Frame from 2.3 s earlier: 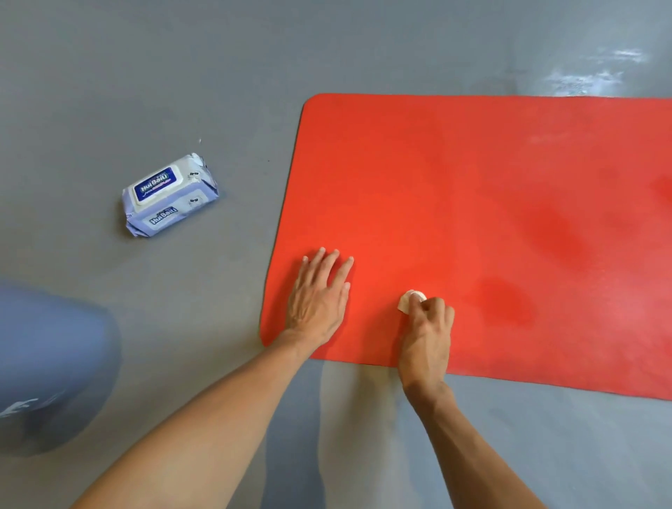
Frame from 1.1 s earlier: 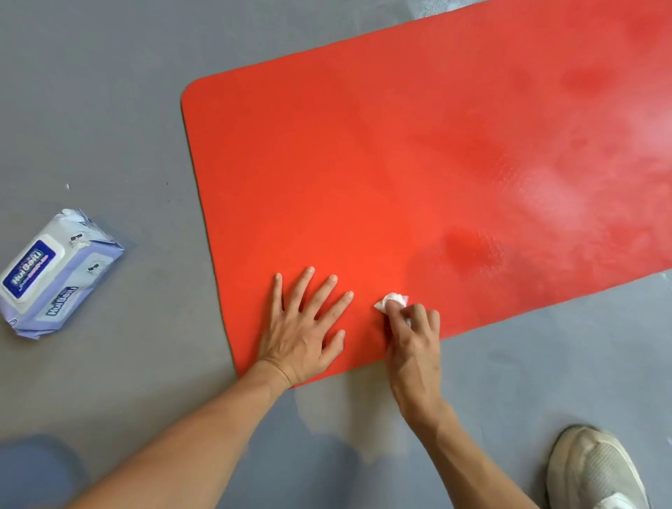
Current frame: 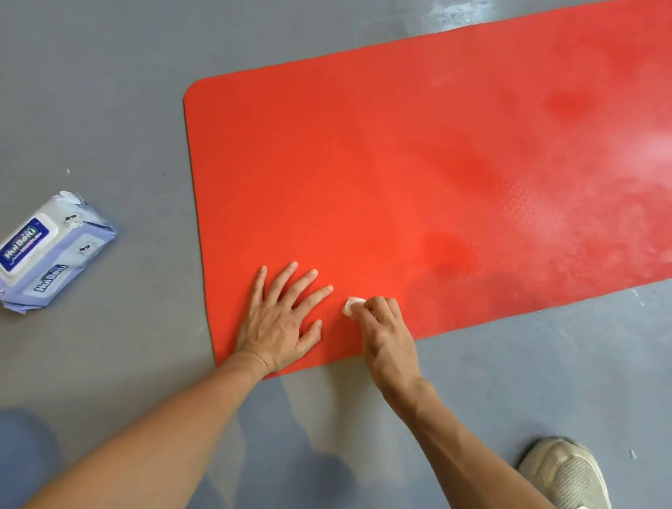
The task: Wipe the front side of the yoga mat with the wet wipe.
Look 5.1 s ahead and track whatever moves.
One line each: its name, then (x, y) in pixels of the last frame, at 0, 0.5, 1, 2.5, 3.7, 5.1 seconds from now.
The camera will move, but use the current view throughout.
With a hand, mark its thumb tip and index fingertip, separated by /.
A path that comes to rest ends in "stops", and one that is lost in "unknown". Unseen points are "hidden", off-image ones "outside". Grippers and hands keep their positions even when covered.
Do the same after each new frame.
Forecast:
crumpled white wet wipe: (353, 305) (356, 286) (340, 284) (328, 260) (382, 192) (368, 158)
left hand: (317, 321)/(327, 287) (323, 319)/(327, 284) (324, 292)/(322, 278) (307, 259)/(297, 231) (307, 259)/(298, 231) (309, 198)/(295, 172)
right hand: (369, 322)/(355, 308) (378, 300)/(357, 287) (358, 302)/(342, 286) (332, 267)/(328, 266) (388, 210)/(380, 198) (377, 179)/(364, 163)

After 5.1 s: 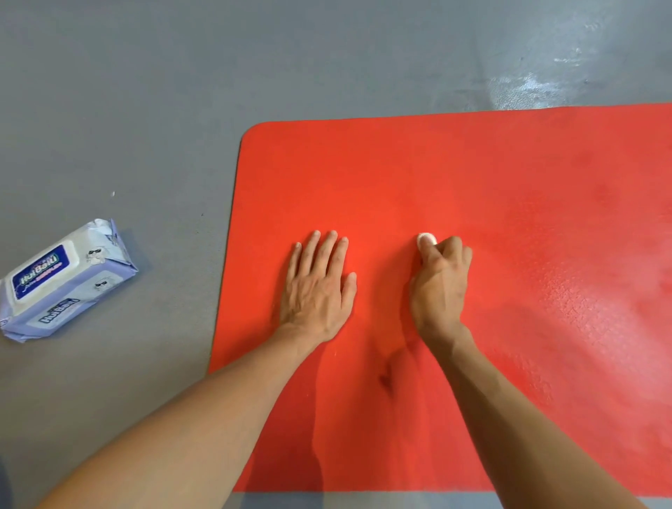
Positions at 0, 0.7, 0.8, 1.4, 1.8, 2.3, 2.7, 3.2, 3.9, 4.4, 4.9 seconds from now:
crumpled white wet wipe: (426, 240) (362, 259) (402, 231) (417, 211) (413, 195) (345, 235) (342, 275) (341, 348) (435, 203) (420, 184) (406, 172)
left hand: (349, 273)/(339, 239) (350, 273)/(339, 240) (350, 273)/(339, 239) (341, 252)/(319, 221) (339, 251)/(320, 220) (325, 241)/(320, 220) (323, 242)/(320, 220) (324, 244)/(319, 223) (349, 205)/(338, 180) (340, 197)/(334, 180) (336, 193)/(333, 172)
right hand: (432, 266)/(420, 244) (368, 272)/(360, 261) (408, 242)/(399, 237) (423, 234)/(412, 219) (422, 215)/(412, 204) (350, 237)/(340, 234) (354, 275)/(336, 274) (361, 339)/(338, 341) (442, 224)/(432, 209) (425, 206)/(419, 189) (413, 194)/(403, 177)

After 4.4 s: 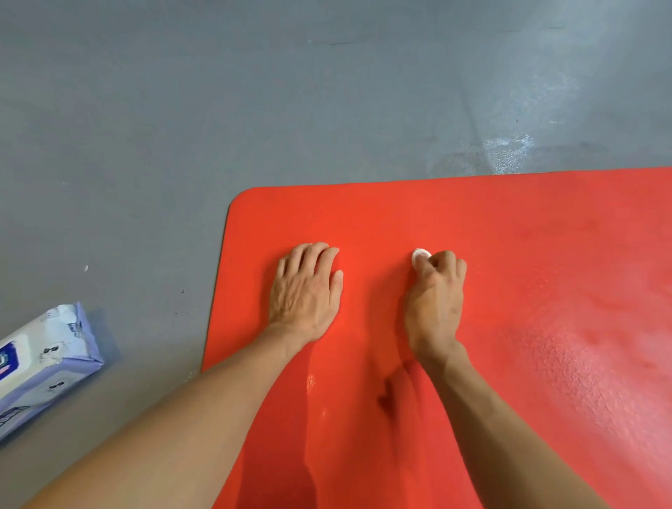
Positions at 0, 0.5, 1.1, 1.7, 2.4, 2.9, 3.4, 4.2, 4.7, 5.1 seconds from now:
crumpled white wet wipe: (421, 256) (406, 242) (349, 247) (398, 214) (400, 185) (339, 186) (428, 191) (414, 224) (468, 176) (477, 181)
left hand: (335, 271)/(328, 250) (331, 266)/(327, 241) (331, 267)/(328, 242) (333, 267)/(328, 245) (339, 247)/(329, 220) (337, 245)/(326, 221) (337, 246)/(327, 220) (392, 256)/(387, 232) (395, 258)/(392, 231) (395, 255)/(393, 230)
right hand: (428, 281)/(420, 261) (414, 266)/(402, 248) (355, 263)/(346, 257) (400, 229)/(392, 220) (406, 202)/(397, 204) (346, 201)/(343, 206) (435, 206)/(427, 195) (422, 238)/(407, 226) (475, 191)/(467, 184) (484, 195)/(475, 188)

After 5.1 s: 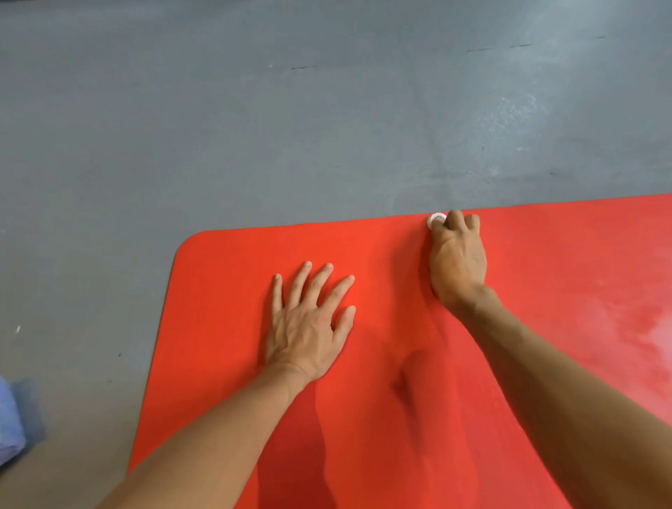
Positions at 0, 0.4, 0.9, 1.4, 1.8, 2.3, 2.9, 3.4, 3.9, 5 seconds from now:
crumpled white wet wipe: (437, 220) (433, 241) (403, 262) (363, 302) (385, 291) (371, 310) (351, 341) (360, 303) (325, 323) (370, 351)
left hand: (348, 307)/(348, 276) (348, 307)/(345, 274) (340, 303)/(342, 272) (340, 303)/(341, 273) (340, 303)/(342, 274) (339, 303)/(341, 275) (329, 371)/(331, 331) (326, 368)/(304, 324) (319, 365)/(298, 325) (316, 371)/(308, 337)
right hand: (445, 236)/(437, 226) (440, 257)/(431, 242) (409, 282)/(403, 264) (370, 321)/(361, 297) (387, 317)/(382, 296) (376, 328)/(370, 318) (364, 359)/(356, 338) (373, 319)/(363, 303) (340, 331)/(326, 317) (380, 384)/(374, 353)

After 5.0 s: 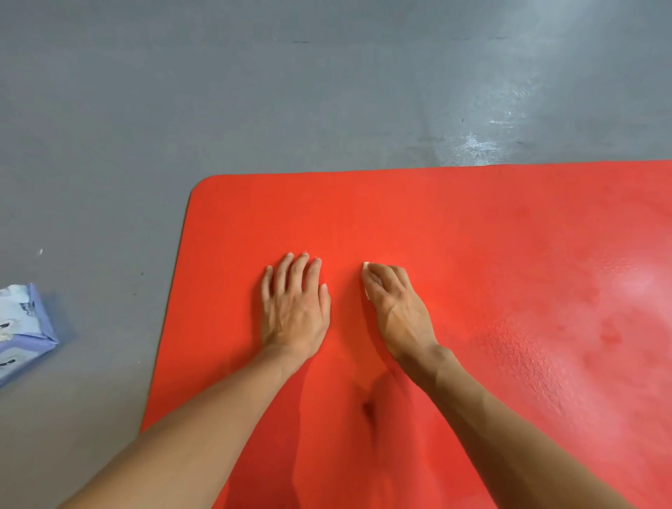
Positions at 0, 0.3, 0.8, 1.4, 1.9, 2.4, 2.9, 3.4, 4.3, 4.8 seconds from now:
crumpled white wet wipe: (366, 268) (415, 247) (408, 251) (338, 313) (373, 301) (387, 306) (431, 325) (424, 346) (424, 393) (382, 441)
left hand: (320, 285)/(313, 261) (333, 292)/(332, 265) (331, 290)/(331, 265) (331, 299)/(334, 268) (330, 345)/(326, 304) (330, 344)/(326, 302) (336, 359)/(327, 314) (344, 426)/(324, 360) (340, 499)/(332, 390) (324, 461)/(323, 415)
right hand: (375, 291)/(369, 272) (422, 265)/(421, 251) (411, 268)/(413, 260) (350, 335)/(341, 318) (380, 315)/(378, 301) (391, 316)/(392, 312) (435, 334)/(433, 337) (430, 361)/(424, 356) (431, 411)/(429, 401) (384, 464)/(380, 441)

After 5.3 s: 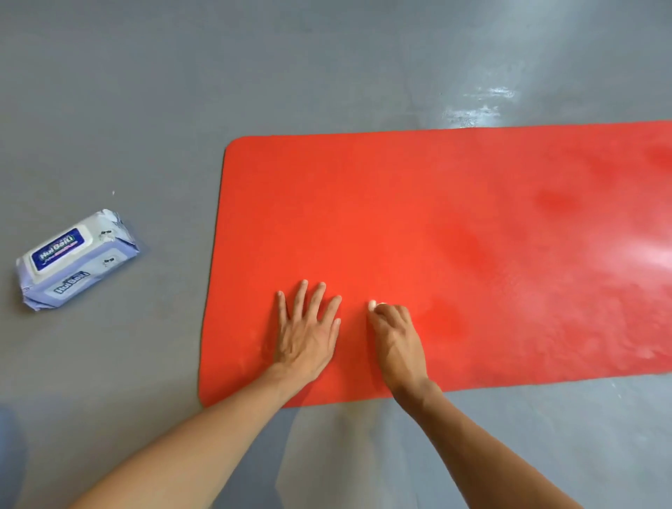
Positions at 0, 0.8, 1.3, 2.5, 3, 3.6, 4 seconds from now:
crumpled white wet wipe: (373, 306) (387, 326) (363, 361) (491, 356) (521, 340) (450, 305) (474, 288)
left hand: (335, 318)/(333, 300) (344, 331)/(346, 303) (346, 342)/(352, 316) (413, 330)/(420, 301) (412, 329)/(421, 301) (408, 325)/(406, 290) (404, 321)/(398, 285)
right hand: (380, 320)/(376, 304) (389, 345)/(385, 329) (371, 383)/(367, 358) (491, 369)/(487, 365) (519, 355)/(517, 345) (452, 325)/(449, 309) (472, 307)/(469, 291)

